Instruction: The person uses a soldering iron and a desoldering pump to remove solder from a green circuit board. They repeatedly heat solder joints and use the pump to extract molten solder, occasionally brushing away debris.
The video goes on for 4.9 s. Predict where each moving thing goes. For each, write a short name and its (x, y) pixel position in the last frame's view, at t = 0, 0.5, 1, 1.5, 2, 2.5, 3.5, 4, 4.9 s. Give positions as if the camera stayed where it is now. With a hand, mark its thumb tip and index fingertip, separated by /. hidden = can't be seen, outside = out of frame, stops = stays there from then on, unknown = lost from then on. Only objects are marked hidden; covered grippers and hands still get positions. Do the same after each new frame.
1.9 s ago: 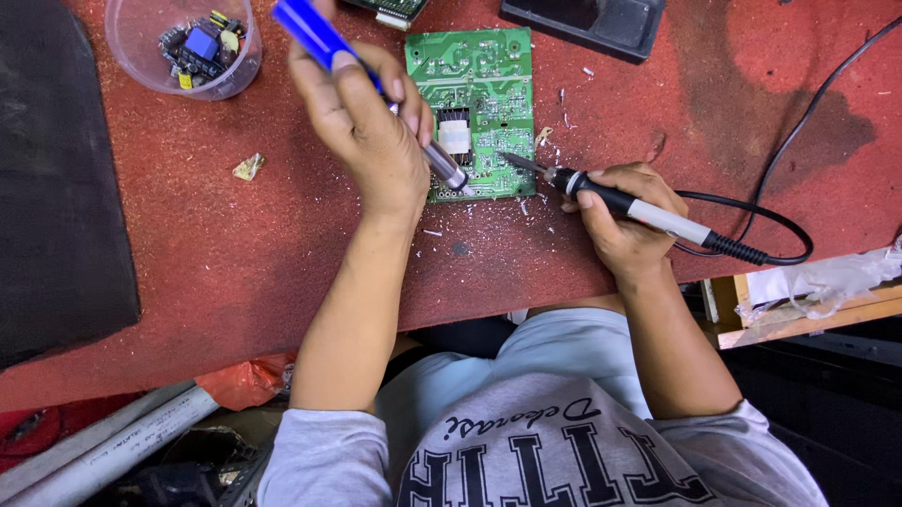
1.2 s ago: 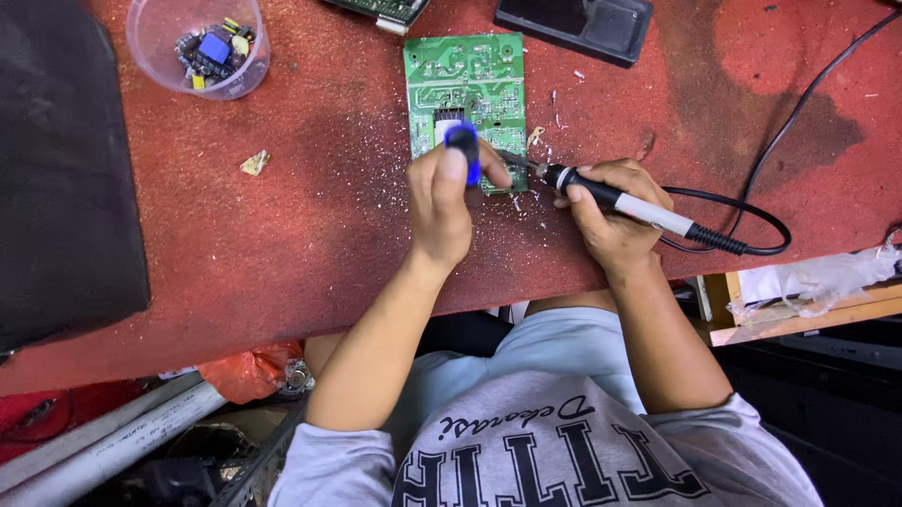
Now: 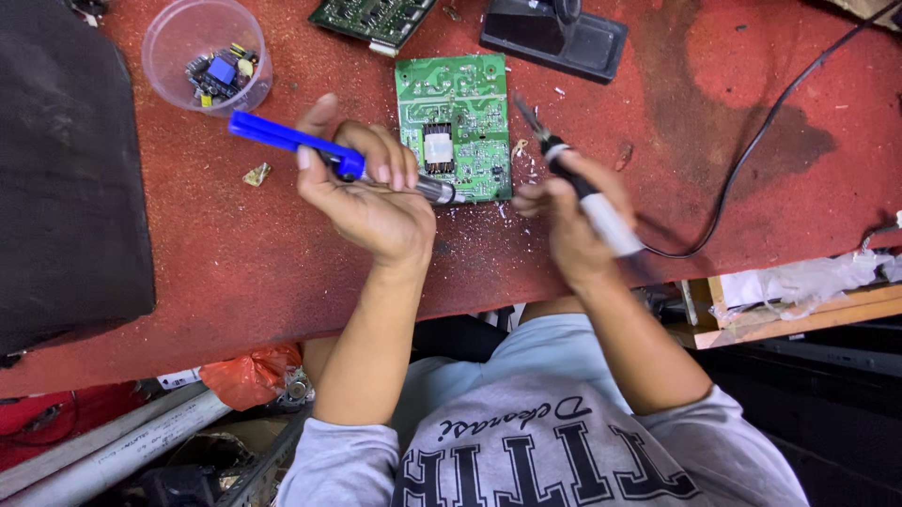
blue and silver desoldering pump: (350, 165) (361, 190) (342, 142) (350, 93) (377, 100) (385, 100) (388, 104) stops
black and white soldering iron: (581, 189) (497, 210) (525, 176) (616, 125) (612, 147) (611, 147) (617, 148) (606, 152) (604, 153)
left hand: (304, 151)/(336, 107) (314, 181)/(336, 123) (295, 132)/(343, 90) (304, 83)/(352, 57) (343, 89)/(383, 72) (352, 89)/(393, 74) (352, 92)/(396, 81) (355, 94)/(400, 81) (356, 94)/(403, 84)
right hand: (556, 185)/(566, 158) (451, 219)/(472, 185) (494, 174)/(501, 143) (631, 103)/(588, 113) (576, 128)/(583, 143) (578, 128)/(583, 142) (588, 127)/(592, 143) (578, 132)/(580, 147) (573, 133)/(578, 145)

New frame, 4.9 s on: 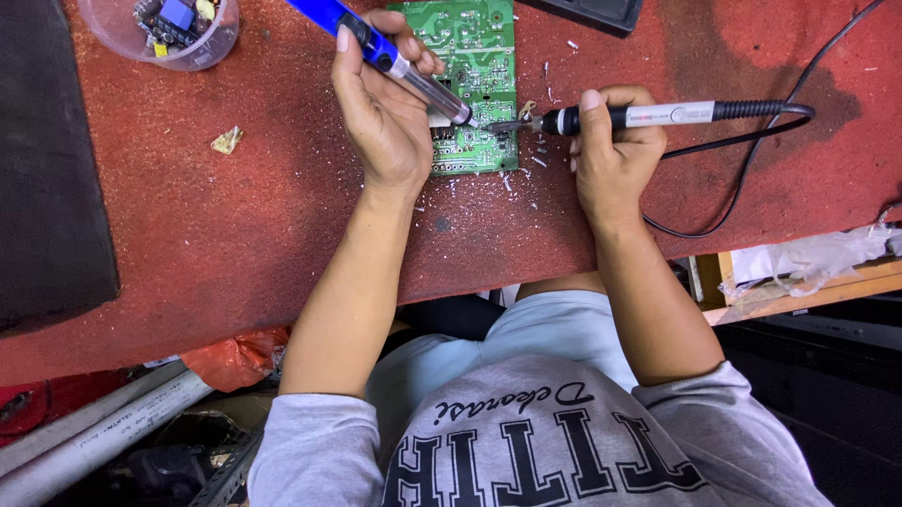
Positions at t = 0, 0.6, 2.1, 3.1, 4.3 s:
blue and silver desoldering pump: (385, 58) (388, 58) (329, 86) (357, 67) (376, 60)
black and white soldering iron: (624, 117) (624, 116) (647, 109) (631, 111) (633, 113)
left hand: (340, 40)/(397, 29) (344, 40)/(402, 26) (220, 57)/(348, 107) (311, 43)/(356, 14) (336, 51)/(380, 19)
right hand: (590, 93)/(595, 107) (591, 94)/(595, 109) (617, 84)/(618, 105) (598, 89)/(599, 105) (600, 89)/(603, 106)

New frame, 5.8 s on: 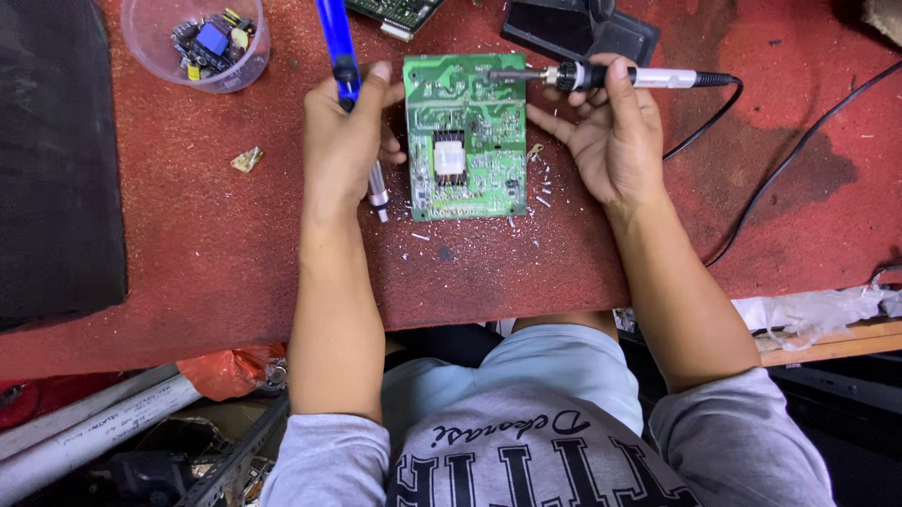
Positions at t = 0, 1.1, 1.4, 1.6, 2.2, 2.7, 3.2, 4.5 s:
blue and silver desoldering pump: (351, 96) (333, 24) (308, 56) (312, 58) (344, 59) (353, 63) stops
black and white soldering iron: (630, 76) (659, 134) (628, 145) (601, 145) (598, 147) (600, 147) (600, 149) (595, 157)
left hand: (385, 67)/(388, 78) outside (249, 37)/(307, 7) (252, 37)/(317, 13) (291, 34)/(359, 15) (304, 36)/(371, 19) (310, 38)/(376, 18) (312, 35)/(378, 21)
right hand: (618, 67)/(595, 62) (635, 116)/(627, 115) (586, 129)/(597, 132) (556, 135)/(567, 128) (553, 136)/(564, 129) (555, 136)/(565, 130) (556, 138)/(564, 131) (551, 144)/(561, 138)

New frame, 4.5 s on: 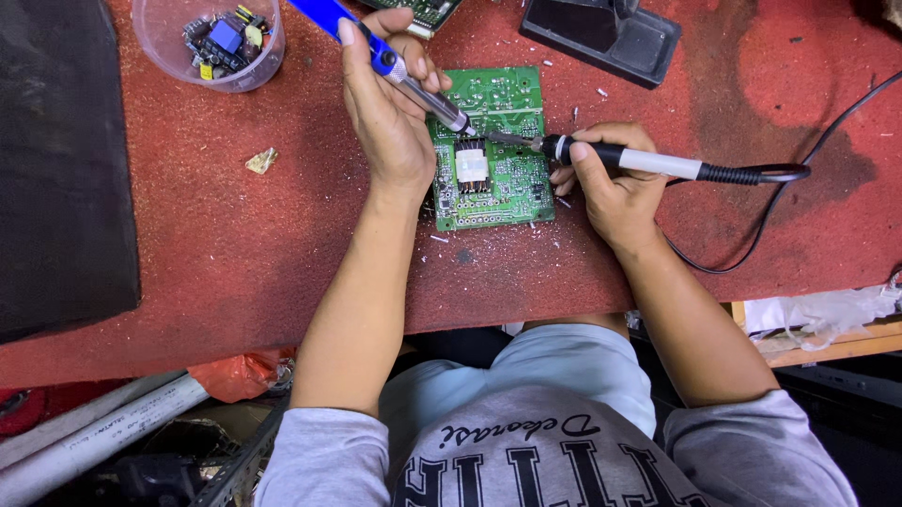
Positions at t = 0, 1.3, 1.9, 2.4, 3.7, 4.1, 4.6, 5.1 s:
blue and silver desoldering pump: (385, 62) (369, 60) (349, 60) (334, 57) (356, 59) (358, 60) (360, 60) (366, 62)
black and white soldering iron: (622, 158) (614, 154) (636, 144) (637, 97) (611, 116) stops
left hand: (342, 34)/(407, 19) (323, 32)/(386, 19) (293, 32)/(361, 21) (275, 33)/(347, 15) (306, 37)/(372, 16) (307, 36)/(372, 18) (306, 35)/(373, 21) (315, 37)/(380, 21)
right hand: (576, 145)/(586, 138) (568, 149)/(575, 134) (601, 134)/(600, 122) (599, 81)/(601, 88) (577, 99)/(581, 106) stops

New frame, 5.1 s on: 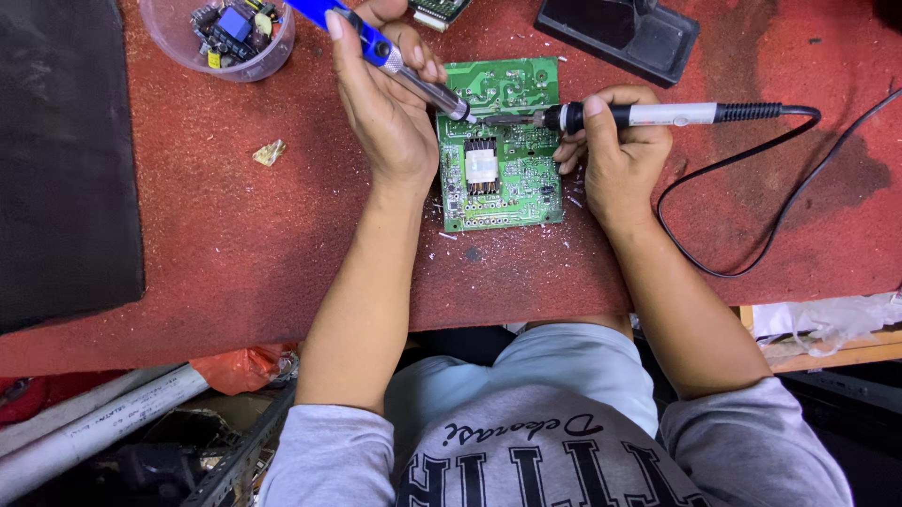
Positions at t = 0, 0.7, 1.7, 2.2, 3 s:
blue and silver desoldering pump: (381, 54) (441, 29) (321, 69) (337, 51) (360, 50)
black and white soldering iron: (630, 115) (690, 104) (626, 114) stops
left hand: (329, 27)/(396, 11) (476, 34)/(469, 15) (200, 36)/(341, 85) (300, 10)/outside (310, 15)/(356, 22)
right hand: (593, 97)/(597, 103) (663, 79)/(661, 87) (588, 96)/(595, 103) stops

